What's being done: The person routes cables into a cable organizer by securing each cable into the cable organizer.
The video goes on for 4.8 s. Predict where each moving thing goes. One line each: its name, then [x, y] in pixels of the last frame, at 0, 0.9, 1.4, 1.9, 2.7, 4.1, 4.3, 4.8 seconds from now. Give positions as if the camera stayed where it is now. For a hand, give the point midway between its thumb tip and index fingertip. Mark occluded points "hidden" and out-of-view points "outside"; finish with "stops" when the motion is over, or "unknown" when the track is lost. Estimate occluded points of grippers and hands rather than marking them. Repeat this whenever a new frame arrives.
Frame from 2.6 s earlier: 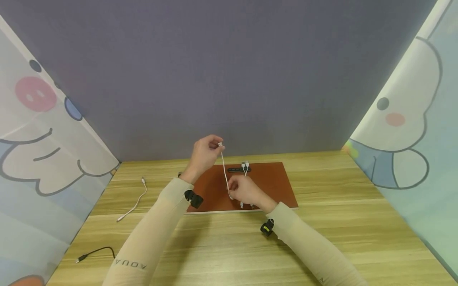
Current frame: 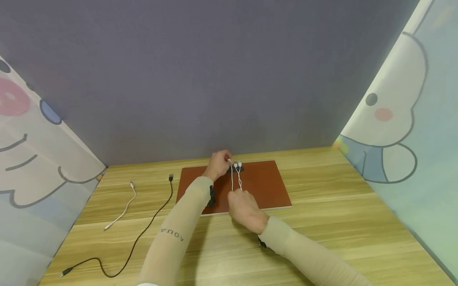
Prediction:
left hand: [231, 161] [231, 163] [232, 164] [232, 164] [232, 164] [218, 161] [211, 162] [189, 161]

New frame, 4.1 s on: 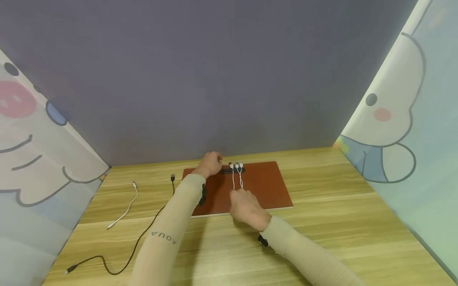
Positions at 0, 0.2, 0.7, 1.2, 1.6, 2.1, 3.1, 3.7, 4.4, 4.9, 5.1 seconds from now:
white USB cable: [130, 207] [130, 207] [130, 207] hidden hidden hidden hidden hidden hidden [153, 198] [157, 194]
left hand: [219, 161] [212, 162] [190, 161] [163, 161] [144, 170] [131, 182] [134, 183] [143, 181] [153, 172] [162, 166] [164, 163]
right hand: [234, 212] [234, 212] [234, 212] [234, 214] [234, 214] [234, 215] [234, 213] [234, 211] [229, 202] [225, 202] [218, 199]

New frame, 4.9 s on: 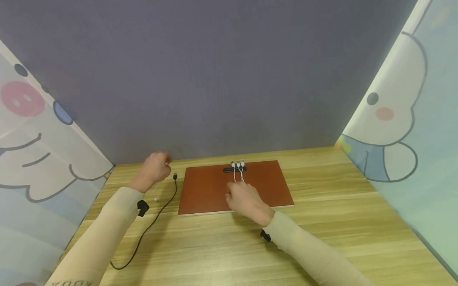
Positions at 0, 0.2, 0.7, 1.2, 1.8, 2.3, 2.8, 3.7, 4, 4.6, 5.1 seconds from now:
white USB cable: [156, 195] [160, 191] [170, 180] [186, 172] [200, 168] [210, 166] [215, 168] [222, 173] [225, 175] [229, 180] [231, 182]
left hand: [165, 164] [167, 162] [177, 155] [189, 150] [198, 146] [208, 140] [212, 141] [218, 147] [221, 152] [227, 160] [229, 162]
right hand: [226, 199] [220, 196] [207, 191] [202, 189] [200, 192] [208, 193] [218, 197] [228, 205] [229, 206] [230, 210] [230, 212]

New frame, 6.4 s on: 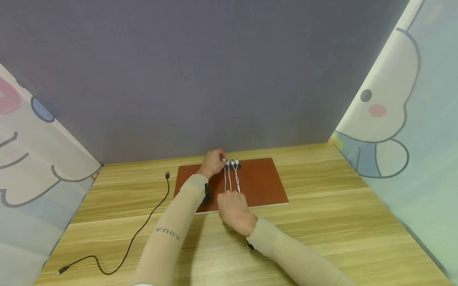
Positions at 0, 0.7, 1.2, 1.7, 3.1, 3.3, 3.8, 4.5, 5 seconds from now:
long black USB cable: [132, 240] [132, 240] [132, 240] [132, 240] [132, 240] [132, 240] [132, 240] [95, 260] [93, 264]
left hand: [225, 162] [223, 162] [223, 163] [223, 164] [199, 157] [189, 157] [167, 168] [163, 177] [168, 175]
right hand: [224, 212] [228, 212] [235, 204] [245, 204] [251, 199] [251, 199] [252, 204] stops

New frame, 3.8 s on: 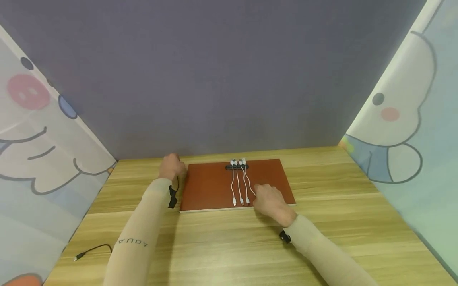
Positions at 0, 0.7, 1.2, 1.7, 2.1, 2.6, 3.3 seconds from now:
left hand: [177, 166] [173, 173] [177, 172] [183, 165] [188, 163] [194, 160] unknown

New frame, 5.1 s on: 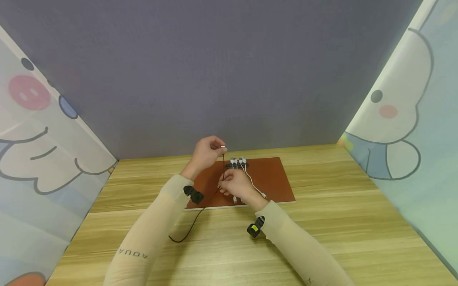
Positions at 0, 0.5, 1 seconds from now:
long black USB cable: [195, 219] [214, 229] hidden

